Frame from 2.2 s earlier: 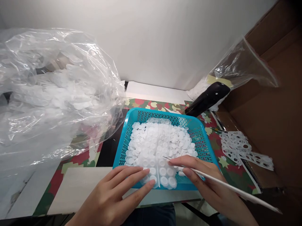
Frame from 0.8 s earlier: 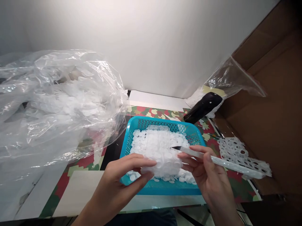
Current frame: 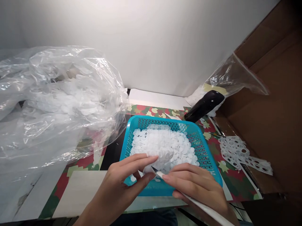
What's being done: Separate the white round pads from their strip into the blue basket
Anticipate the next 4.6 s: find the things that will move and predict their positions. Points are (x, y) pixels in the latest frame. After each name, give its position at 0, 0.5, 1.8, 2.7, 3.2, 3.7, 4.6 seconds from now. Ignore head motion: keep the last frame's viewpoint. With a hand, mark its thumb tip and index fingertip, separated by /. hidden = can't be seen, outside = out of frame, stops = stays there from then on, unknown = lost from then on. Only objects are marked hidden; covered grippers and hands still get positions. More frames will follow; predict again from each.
white-handled craft knife: (196, 203) (203, 202) (211, 199) (200, 198) (199, 193) (198, 196) (196, 194)
translucent strip of round white pads: (158, 161) (159, 161) (160, 160) (158, 158) (158, 157) (157, 154) (152, 154)
left hand: (150, 174)/(159, 159) (147, 175)/(158, 155) (148, 174)/(157, 152) (147, 174)/(157, 152) (146, 173)/(157, 152) (145, 166)/(155, 152) (145, 167)/(150, 147)
right hand: (175, 193)/(163, 181) (186, 201)/(171, 185) (186, 188)/(174, 175) (164, 173)/(156, 167) (165, 172)/(156, 166) (168, 178)/(157, 167) (169, 180)/(159, 168)

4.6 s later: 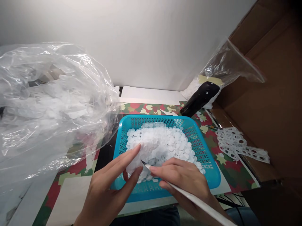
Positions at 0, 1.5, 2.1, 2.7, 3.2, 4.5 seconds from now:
white-handled craft knife: (190, 197) (184, 206) (220, 183) (181, 177) (188, 180) (213, 209)
translucent strip of round white pads: (144, 156) (145, 156) (143, 157) (143, 158) (143, 165) (140, 158)
left hand: (137, 170)/(140, 149) (136, 173)/(139, 147) (137, 178)/(136, 148) (143, 180)/(134, 142) (140, 180)/(140, 156) (147, 175)/(142, 147)
right hand: (161, 183)/(150, 172) (160, 196)/(150, 182) (206, 174)/(192, 162) (156, 161)/(164, 156) (159, 155)/(171, 160) (184, 211)/(169, 178)

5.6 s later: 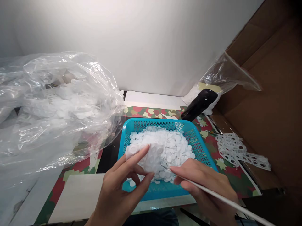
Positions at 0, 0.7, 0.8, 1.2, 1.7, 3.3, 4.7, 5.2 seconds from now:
white-handled craft knife: (217, 196) (218, 195) (220, 193) (199, 204) (179, 208) (238, 184) hidden hidden
translucent strip of round white pads: (146, 156) (148, 157) (148, 156) (148, 156) (151, 157) (148, 155) (145, 158) (137, 162)
left hand: (150, 175)/(147, 146) (149, 176)/(148, 147) (149, 174)/(148, 146) (149, 175)/(150, 147) (148, 175)/(155, 150) (147, 173)/(149, 145) (138, 164)/(136, 150) (137, 160)/(130, 144)
right hand: (181, 186)/(174, 172) (173, 177)/(164, 168) (182, 182)/(172, 172) (167, 195)/(158, 180) (156, 184)/(153, 177) (208, 167)/(197, 168) unknown

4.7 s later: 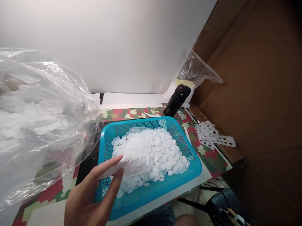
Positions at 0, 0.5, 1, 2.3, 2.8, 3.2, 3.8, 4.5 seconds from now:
translucent strip of round white pads: (128, 166) (118, 174) (120, 141) (144, 118) (147, 126) (145, 130) (147, 108) (145, 110)
left hand: (120, 175)/(116, 160) (118, 171)/(109, 155) (125, 116)/(112, 97) (142, 104)/(136, 123) (152, 111)/(149, 128) (150, 114)/(145, 128) (140, 98)/(131, 113) (134, 107)/(144, 119)

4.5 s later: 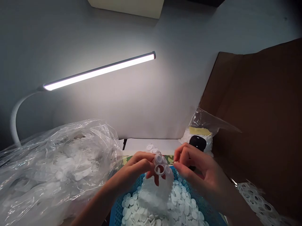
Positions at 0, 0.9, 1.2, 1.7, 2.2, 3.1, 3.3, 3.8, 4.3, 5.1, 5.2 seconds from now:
translucent strip of round white pads: (161, 173) (162, 173) (162, 173) (157, 175) (161, 174) (164, 175) (166, 180) (158, 172) (158, 176) (161, 190) (160, 189)
white round pad: hidden hidden (167, 188) (184, 185) hidden hidden hidden hidden hidden hidden hidden
left hand: (154, 169)/(161, 182) (164, 183)/(162, 205) (163, 177)/(159, 199) (153, 167)/(147, 184) (157, 169)/(146, 186) (164, 164)/(164, 174) (166, 170)/(166, 181) (153, 163)/(150, 169) (152, 167)/(150, 171) (166, 171)/(167, 190) (165, 171)/(166, 189)
right hand: (176, 166)/(186, 177) (168, 178)/(171, 186) (168, 178)/(171, 185) (185, 188)/(197, 192) (171, 162)/(169, 163) (170, 169)/(167, 174) (166, 171)/(168, 175) (172, 167)/(179, 171) (167, 170)/(174, 174) (168, 175)/(166, 183) (169, 175)/(167, 182)

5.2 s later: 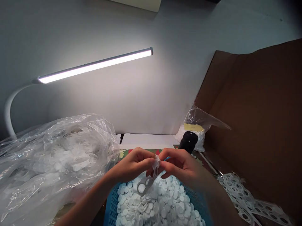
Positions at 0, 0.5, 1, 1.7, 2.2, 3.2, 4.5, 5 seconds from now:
translucent strip of round white pads: (152, 176) (147, 169) (145, 164) (152, 166) (145, 160) (145, 165) stops
left hand: (157, 161)/(158, 177) (145, 147)/(145, 158) (145, 147)/(147, 156) (159, 152)/(153, 158) (149, 136)/(143, 143) (156, 144)/(153, 151) (153, 142)/(152, 148) (154, 143)/(152, 148)
right hand: (160, 164)/(159, 170) (176, 175)/(186, 179) (157, 156)/(163, 166) (154, 156)/(160, 165) (161, 165)/(165, 171) (155, 166)/(148, 169) (150, 172)/(145, 172) (153, 169)/(149, 177)

